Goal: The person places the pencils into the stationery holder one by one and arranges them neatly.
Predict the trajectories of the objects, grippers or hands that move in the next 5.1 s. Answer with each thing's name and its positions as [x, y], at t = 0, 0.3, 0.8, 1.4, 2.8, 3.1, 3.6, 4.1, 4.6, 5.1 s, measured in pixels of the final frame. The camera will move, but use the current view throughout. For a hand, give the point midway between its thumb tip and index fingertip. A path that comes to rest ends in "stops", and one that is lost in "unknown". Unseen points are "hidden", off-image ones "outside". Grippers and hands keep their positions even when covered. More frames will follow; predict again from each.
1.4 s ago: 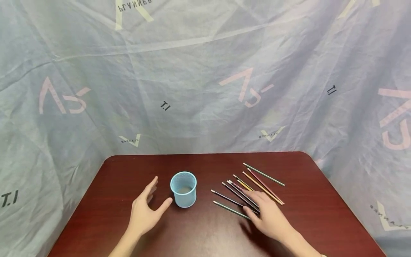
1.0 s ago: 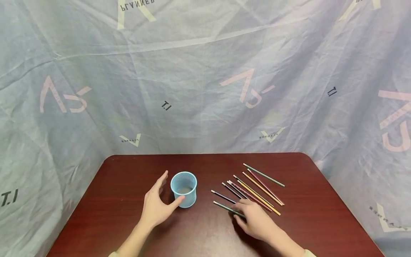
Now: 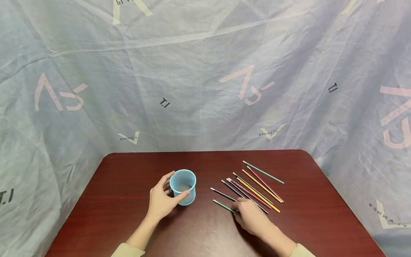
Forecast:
green pencil with white eraser: [237, 212] [235, 203] [228, 177] [206, 161] [171, 180] [170, 184] [171, 186] [171, 187] [172, 182] [172, 182]
right hand: [235, 214] [236, 204] [230, 177] [206, 161] [174, 182] [172, 185] [172, 186] [174, 187] [177, 182] [196, 165]

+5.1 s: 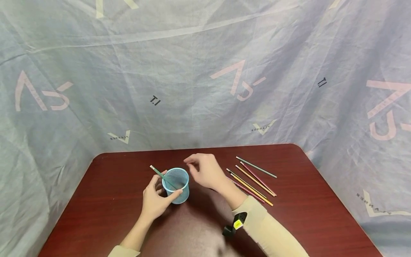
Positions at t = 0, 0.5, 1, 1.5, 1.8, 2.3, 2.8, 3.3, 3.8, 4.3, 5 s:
dark navy pencil with white eraser: [228, 196] [228, 196] [228, 196] [228, 196] [228, 196] [227, 195] [227, 196] [227, 196] [226, 173] [217, 155] [189, 148]
right hand: [189, 163] [223, 160] [231, 174] [231, 186] [230, 191] [229, 194] [228, 196] [229, 197] [228, 174] [217, 154] [191, 151]

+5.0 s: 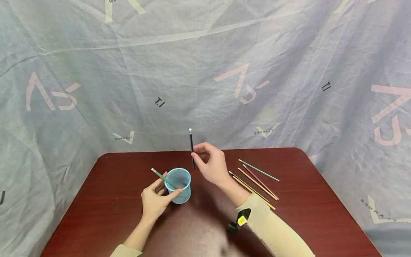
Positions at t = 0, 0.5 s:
dark navy pencil with white eraser: [192, 149] [176, 162]
right hand: [194, 152] [178, 164]

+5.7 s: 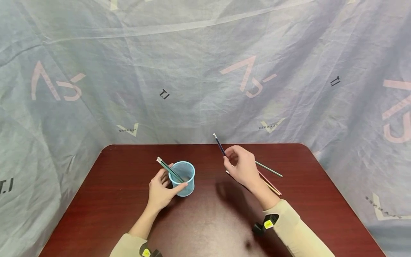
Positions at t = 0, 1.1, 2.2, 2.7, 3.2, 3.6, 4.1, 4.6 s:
black pencil with white eraser: [225, 156] [196, 145] [176, 164] [175, 165] [173, 168] [174, 171] stops
right hand: [227, 156] [198, 149] [179, 167] [178, 168] [179, 171] [180, 171] [201, 153] [230, 158]

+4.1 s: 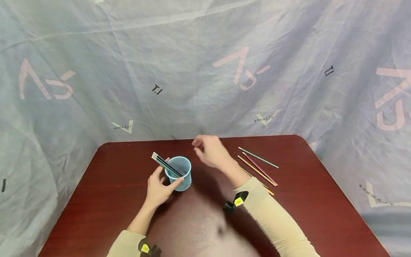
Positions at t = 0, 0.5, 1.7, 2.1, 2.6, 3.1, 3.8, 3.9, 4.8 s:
dark blue pencil with white eraser: [243, 180] [243, 180] [241, 179] [240, 179] [232, 161] [217, 142] [189, 137] [184, 141] [174, 160]
right hand: [197, 147] [226, 151] [241, 177] [242, 179] [233, 161] [219, 142] [191, 139] [187, 143] [176, 160]

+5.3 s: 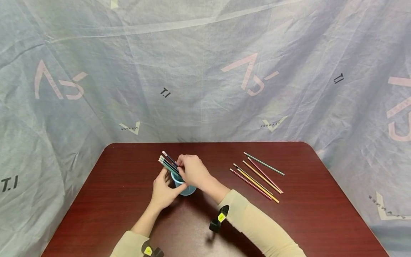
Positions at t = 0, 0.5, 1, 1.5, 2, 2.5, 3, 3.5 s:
right hand: [180, 166] [181, 167] [181, 167] [212, 148] [236, 151] [248, 158] [251, 170] [254, 181]

